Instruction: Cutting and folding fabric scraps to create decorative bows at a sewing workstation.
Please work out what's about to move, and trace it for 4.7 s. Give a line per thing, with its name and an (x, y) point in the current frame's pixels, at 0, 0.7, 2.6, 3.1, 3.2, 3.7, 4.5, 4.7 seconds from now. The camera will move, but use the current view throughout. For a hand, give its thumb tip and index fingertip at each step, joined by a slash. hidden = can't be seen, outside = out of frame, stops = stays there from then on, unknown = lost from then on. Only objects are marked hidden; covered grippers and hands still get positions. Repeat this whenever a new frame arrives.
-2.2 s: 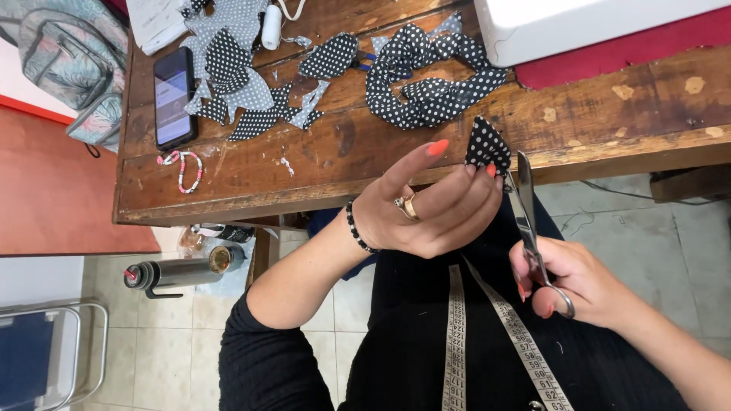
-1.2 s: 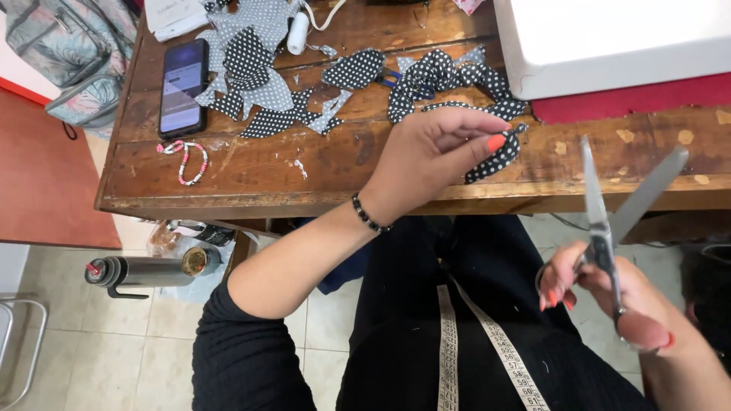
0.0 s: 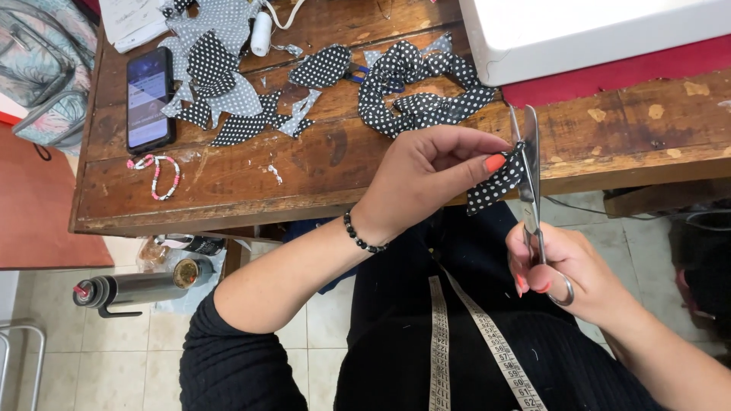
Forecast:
metal scissors: (531, 205) (601, 189) hidden hidden hidden hidden hidden hidden
black polka-dot fabric petal: (497, 182) (497, 185) (344, 125) (329, 122) (336, 125) (378, 116) (410, 125) (401, 128)
black polka-dot fabric petal: (427, 107) (427, 107) (401, 108) (396, 117) (420, 121) (438, 150) stops
left hand: (498, 164)/(508, 150) (491, 180)/(505, 143) (350, 146)/(351, 122) (342, 143)/(312, 160) (346, 144)/(335, 158) (385, 137)/(388, 132) (413, 162)/(419, 122) (406, 158)/(413, 132)
right hand: (540, 276)/(528, 264) (587, 272)/(551, 241) (458, 112)/(432, 80) (447, 96)/(435, 86) (464, 105)/(450, 93) (446, 160)/(449, 130) (449, 163)/(446, 133) (446, 168)/(444, 127)

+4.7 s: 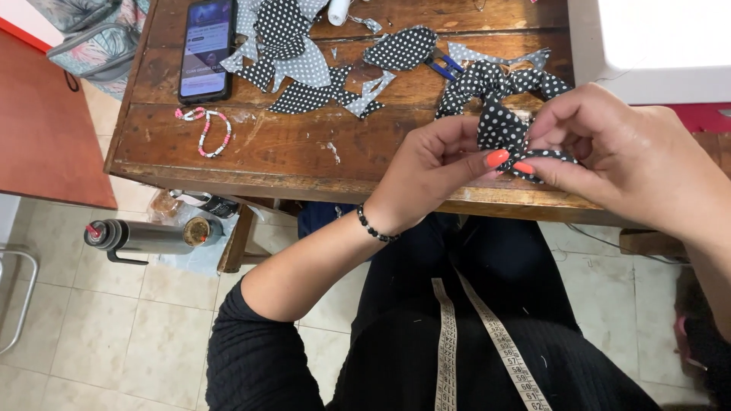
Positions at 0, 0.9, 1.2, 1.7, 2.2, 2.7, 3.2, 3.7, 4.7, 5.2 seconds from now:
black polka-dot fabric petal: (500, 128) (505, 134) (507, 133) (517, 163) (487, 135) (492, 135) (490, 139) (489, 127) (515, 127) (498, 142)
black polka-dot fabric petal: (546, 159) (546, 167) (547, 167) (559, 167) (550, 165) (548, 162) (559, 158) (571, 148) (565, 150) (562, 160)
left hand: (499, 161)/(511, 134) (496, 165)/(513, 140) (497, 162)/(512, 149) (496, 176)/(500, 124) (491, 170)/(497, 158) (494, 170)/(490, 161) (493, 170)/(489, 156) (488, 159)/(479, 152) (504, 171)/(504, 154) (505, 174)/(498, 155)
right hand: (531, 179)/(539, 135) (527, 183)/(540, 120) (527, 181)/(536, 113) (532, 179)/(528, 102) (532, 182)/(527, 104) (530, 173)/(524, 104) (523, 178)/(527, 111) (529, 160)/(541, 113) (527, 165)/(544, 122) (526, 171)/(543, 131)

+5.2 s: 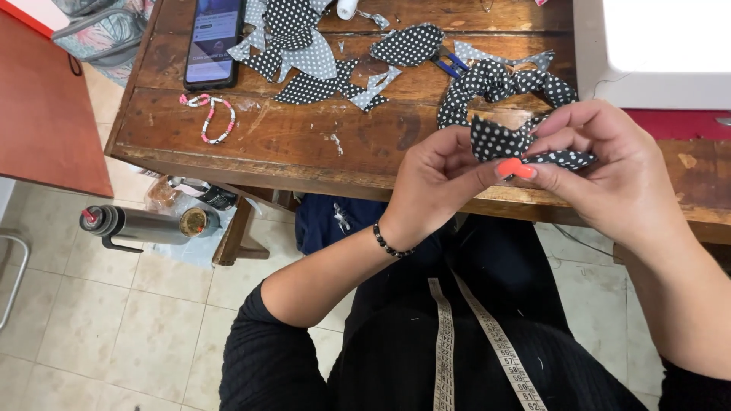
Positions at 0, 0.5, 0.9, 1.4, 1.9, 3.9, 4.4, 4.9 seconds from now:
black polka-dot fabric petal: (498, 139) (473, 148) (472, 147) (474, 158) (465, 162) (370, 116) (417, 94) (425, 95)
black polka-dot fabric petal: (560, 160) (559, 160) (554, 170) (562, 169) (554, 174) hidden hidden hidden
left hand: (504, 171)/(497, 153) (492, 167)/(489, 145) (490, 172)/(487, 145) (502, 177)/(505, 148) (493, 175)/(492, 154) (377, 124)/(376, 113) (414, 99)/(419, 103) (434, 107)/(429, 114)
right hand: (525, 170)/(542, 131) (522, 156)/(562, 140) (521, 166)/(562, 153) (532, 159)/(557, 150) (526, 164)/(545, 154) (676, 223)/(667, 186) unknown

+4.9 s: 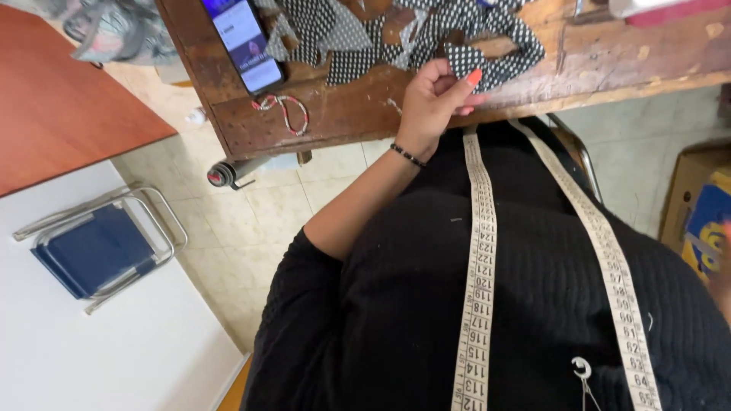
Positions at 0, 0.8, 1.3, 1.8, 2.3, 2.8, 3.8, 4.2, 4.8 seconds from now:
black polka-dot fabric petal: (464, 63) (462, 64) (460, 63) (468, 54) (469, 54) (474, 48) (473, 51) (475, 53) (480, 50)
left hand: (474, 79)/(469, 74) (468, 77)/(456, 69) (455, 94)/(446, 95) (453, 98)/(483, 78) (448, 103)/(483, 78) (450, 99)/(484, 77) (466, 75)/(477, 72) (457, 92)/(480, 79) (452, 100)/(475, 79)
right hand: (682, 195)/(694, 185) (501, 66)/(498, 62) (491, 71)/(498, 54) (491, 60)/(490, 37) (528, 50)/(536, 26) (499, 70)/(494, 74) (498, 68)/(493, 74) (501, 82)/(490, 76) (510, 90)/(490, 74)

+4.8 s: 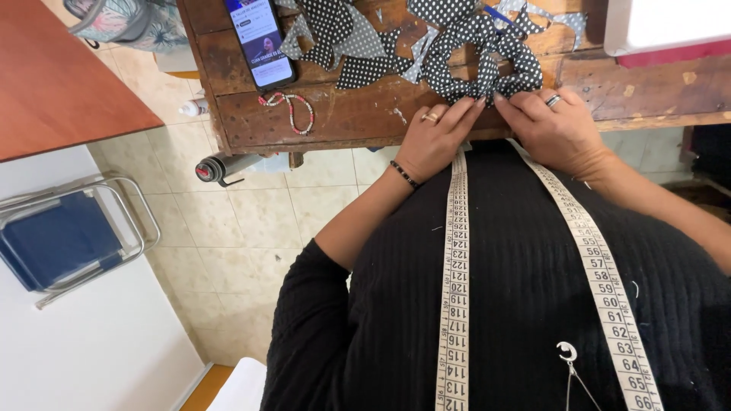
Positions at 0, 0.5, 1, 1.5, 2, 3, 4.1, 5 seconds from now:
black polka-dot fabric petal: (488, 75) (483, 74) (408, 70) (473, 90) (470, 78) (469, 84) hidden hidden
black polka-dot fabric petal: (517, 83) (511, 89) (558, 97) (517, 91) (512, 85) (507, 84) hidden hidden
left hand: (457, 118)/(481, 101) (459, 68)/(467, 48) (397, 77)/(381, 47) (457, 81)/(465, 71) (481, 86)/(470, 59) (482, 96)/(461, 65) outside outside
right hand: (514, 114)/(496, 97) (522, 99)/(495, 103) (562, 88)/(560, 88) (506, 94)/(519, 77) (501, 82)/(507, 68) (495, 89)/(501, 62) (588, 99)/(566, 84) (583, 106)/(560, 100)

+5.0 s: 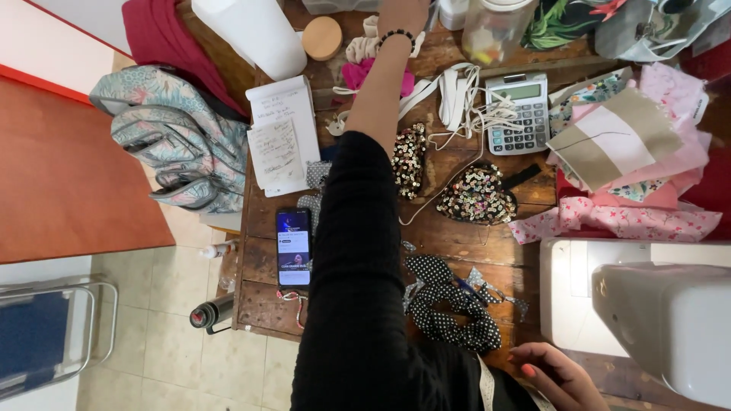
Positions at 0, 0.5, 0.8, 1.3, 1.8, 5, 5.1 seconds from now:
black mesh fabric: hidden hidden hidden (453, 240) (398, 349) (443, 335) (443, 335)
left hand: (428, 106)/(428, 88) (449, 21)/outside unknown
right hand: (526, 368)/(511, 355) (522, 359)/(506, 349) (515, 363)/(500, 350) (475, 265)/(474, 263) (443, 349)/(438, 343) outside outside

